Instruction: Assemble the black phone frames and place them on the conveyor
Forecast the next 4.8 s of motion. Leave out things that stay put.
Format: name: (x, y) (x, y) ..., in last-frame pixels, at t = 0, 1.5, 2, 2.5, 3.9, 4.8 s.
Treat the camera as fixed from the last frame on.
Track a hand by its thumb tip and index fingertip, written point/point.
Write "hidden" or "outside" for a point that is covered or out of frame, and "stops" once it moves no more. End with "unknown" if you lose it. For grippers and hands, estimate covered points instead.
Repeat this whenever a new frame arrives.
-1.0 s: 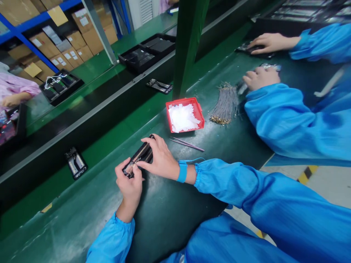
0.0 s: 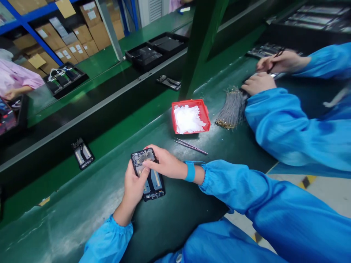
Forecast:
black phone frame: (148, 174) (132, 132) (143, 107) stops
black phone frame: (83, 153) (83, 153) (91, 140) (120, 155) (130, 158) (135, 157)
left hand: (148, 165)/(142, 156) (126, 137)/(124, 134) (100, 146)/(82, 140) (115, 156)/(113, 156) (129, 162)/(132, 160) (133, 162)/(134, 160)
right hand: (144, 162)/(143, 153) (142, 155)/(140, 146) unknown

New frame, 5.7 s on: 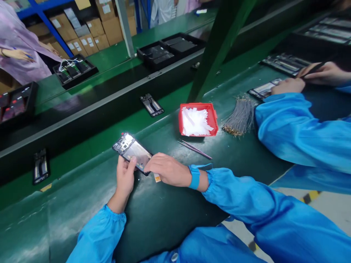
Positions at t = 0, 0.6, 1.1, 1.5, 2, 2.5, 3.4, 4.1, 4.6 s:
black phone frame: (134, 153) (150, 159) (149, 159) (149, 158) (142, 153) (142, 151) (144, 155) (152, 160) (151, 172)
left hand: (134, 156)/(131, 150) (145, 162)/(136, 154) (146, 161)/(139, 153) (144, 159)/(138, 152) (136, 155)/(130, 150) (133, 154)/(128, 149) (138, 159)/(131, 155) (138, 157)/(137, 147) (151, 164)/(144, 154)
right hand: (152, 169)/(142, 173) (149, 160)/(146, 158) (150, 161)/(146, 158) (149, 162)/(145, 158) (151, 158)/(144, 154) (159, 145)/(154, 134) (148, 152)/(151, 136) (156, 153)/(149, 151) (149, 161)/(146, 151)

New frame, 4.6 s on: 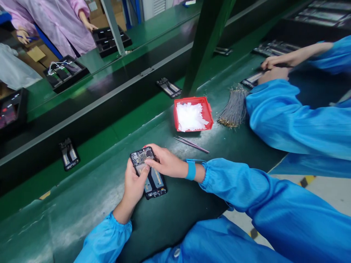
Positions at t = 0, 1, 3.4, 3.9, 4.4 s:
black phone frame: (148, 172) (144, 173) (130, 116) stops
black phone frame: (69, 153) (69, 153) (129, 162) (127, 162) (131, 152)
left hand: (148, 164)/(141, 154) (143, 161)/(138, 158) (144, 165)/(140, 157) (139, 162)/(137, 156) (134, 159)/(132, 153)

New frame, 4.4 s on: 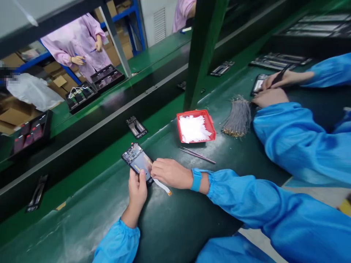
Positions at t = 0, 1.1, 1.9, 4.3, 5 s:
black phone frame: (139, 164) (142, 162) (140, 161) (144, 179) (151, 168)
left hand: (143, 170)/(141, 164) (142, 168)/(140, 163) (143, 168)/(141, 164) (151, 176)/(142, 165) (152, 171)/(144, 162)
right hand: (152, 176)/(154, 177) (161, 154)/(161, 153) (154, 176)/(152, 172) unknown

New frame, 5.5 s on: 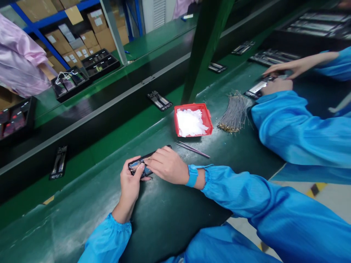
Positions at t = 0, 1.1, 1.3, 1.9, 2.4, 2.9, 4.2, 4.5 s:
black phone frame: (147, 163) (149, 163) (150, 162) (143, 155) (148, 156) (147, 157) (150, 178) (150, 178)
left hand: (144, 164)/(138, 157) (145, 164)/(138, 158) (145, 164)/(138, 158) (132, 158)/(127, 154) (140, 163)/(132, 158) (141, 164)/(132, 160) (145, 167)/(140, 162) (146, 168)/(142, 164)
right hand: (147, 165)/(146, 162) (147, 166)/(146, 163) (147, 165)/(146, 162) (156, 147)/(150, 137) (149, 154)/(151, 134) (144, 164)/(148, 141) (148, 169)/(140, 159) (149, 169)/(140, 161)

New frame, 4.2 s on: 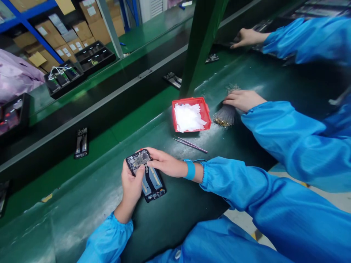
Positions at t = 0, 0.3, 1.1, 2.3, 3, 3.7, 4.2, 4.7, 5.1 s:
black phone frame: (146, 175) (145, 175) (137, 161) (135, 105) stops
black phone frame: (82, 142) (82, 142) (82, 142) (93, 134) (141, 150) (136, 149) (133, 150) (147, 154) (147, 155)
left hand: (143, 164)/(138, 159) (144, 165)/(139, 160) (136, 160)/(128, 150) (103, 141)/(87, 135) (140, 162)/(137, 160) (137, 157)/(134, 150) (136, 156)/(129, 148) (139, 158)/(129, 147) (142, 158)/(133, 150)
right hand: (146, 166)/(137, 156) (146, 166)/(137, 158) (146, 156)/(140, 155) (141, 155)/(140, 154) (146, 152)/(152, 146) (146, 157)/(147, 159) (177, 119)/(172, 104) (151, 148)/(150, 149) (147, 160)/(143, 156)

